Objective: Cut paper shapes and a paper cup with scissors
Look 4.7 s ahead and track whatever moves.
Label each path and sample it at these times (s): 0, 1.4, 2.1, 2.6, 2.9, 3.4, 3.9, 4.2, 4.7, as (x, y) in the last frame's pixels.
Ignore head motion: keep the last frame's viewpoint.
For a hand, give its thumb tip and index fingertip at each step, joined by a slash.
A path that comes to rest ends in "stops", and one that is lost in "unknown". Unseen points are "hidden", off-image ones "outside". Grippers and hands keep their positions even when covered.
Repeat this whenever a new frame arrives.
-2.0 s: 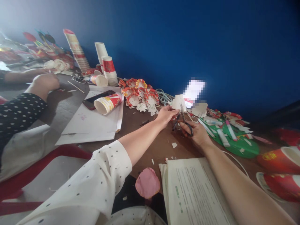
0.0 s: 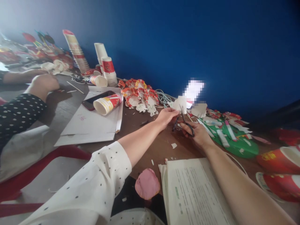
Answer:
right hand: (180, 124)/(177, 123) (180, 124)/(177, 123) (180, 125)/(177, 123) (180, 124)/(179, 126) (180, 123)/(180, 129) (181, 123)/(177, 124) (180, 123)/(179, 128) (180, 123)/(179, 128) (182, 122)/(179, 126)

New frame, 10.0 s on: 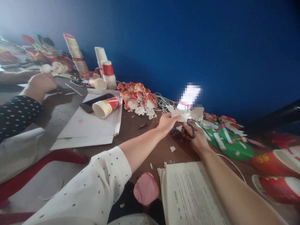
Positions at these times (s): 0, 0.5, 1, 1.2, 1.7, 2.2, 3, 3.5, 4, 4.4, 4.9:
white paper cutout: (180, 115) (181, 115) (181, 115) (181, 114) (181, 115) (179, 114) (176, 109) stops
left hand: (180, 115)/(180, 117) (180, 115)/(179, 117) (180, 115)/(180, 117) (180, 115)/(180, 117) (180, 115)/(180, 117) (182, 116)/(180, 117) (176, 112)/(172, 114) (178, 112)/(175, 112) (179, 112)/(175, 113) stops
right hand: (183, 123)/(183, 131) (183, 124)/(183, 131) (183, 123)/(183, 131) (183, 123)/(183, 130) (182, 123)/(183, 129) (182, 122)/(184, 131) (182, 125)/(176, 123) (180, 126)/(175, 126) (177, 126)/(175, 126) stops

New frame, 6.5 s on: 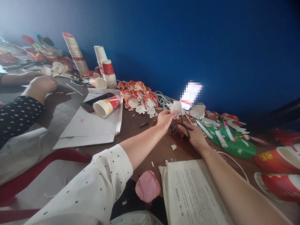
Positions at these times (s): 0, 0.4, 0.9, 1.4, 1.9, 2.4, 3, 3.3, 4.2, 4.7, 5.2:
right hand: (178, 125)/(176, 123) (178, 125)/(176, 123) (178, 125)/(176, 124) (178, 124)/(176, 124) (179, 124)/(176, 124) (181, 124)/(180, 130) (180, 124)/(179, 129) (180, 124)/(177, 126) (179, 124)/(178, 129) (179, 124)/(179, 130) (179, 124)/(181, 132)

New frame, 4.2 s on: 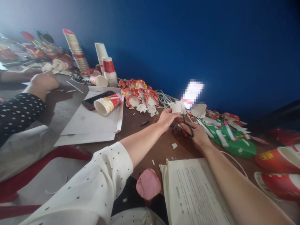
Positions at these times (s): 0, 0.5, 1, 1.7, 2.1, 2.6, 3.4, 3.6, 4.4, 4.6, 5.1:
white paper cutout: (178, 107) (177, 107) (177, 107) (177, 108) (177, 108) (177, 108) (179, 108) (179, 110) (184, 113) stops
right hand: (180, 123)/(179, 128) (180, 123)/(180, 129) (180, 123)/(181, 131) (181, 123)/(177, 123) (182, 123)/(178, 123) (182, 123)/(180, 127) (182, 123)/(180, 126) (182, 123)/(183, 129) (186, 121)/(188, 129) stops

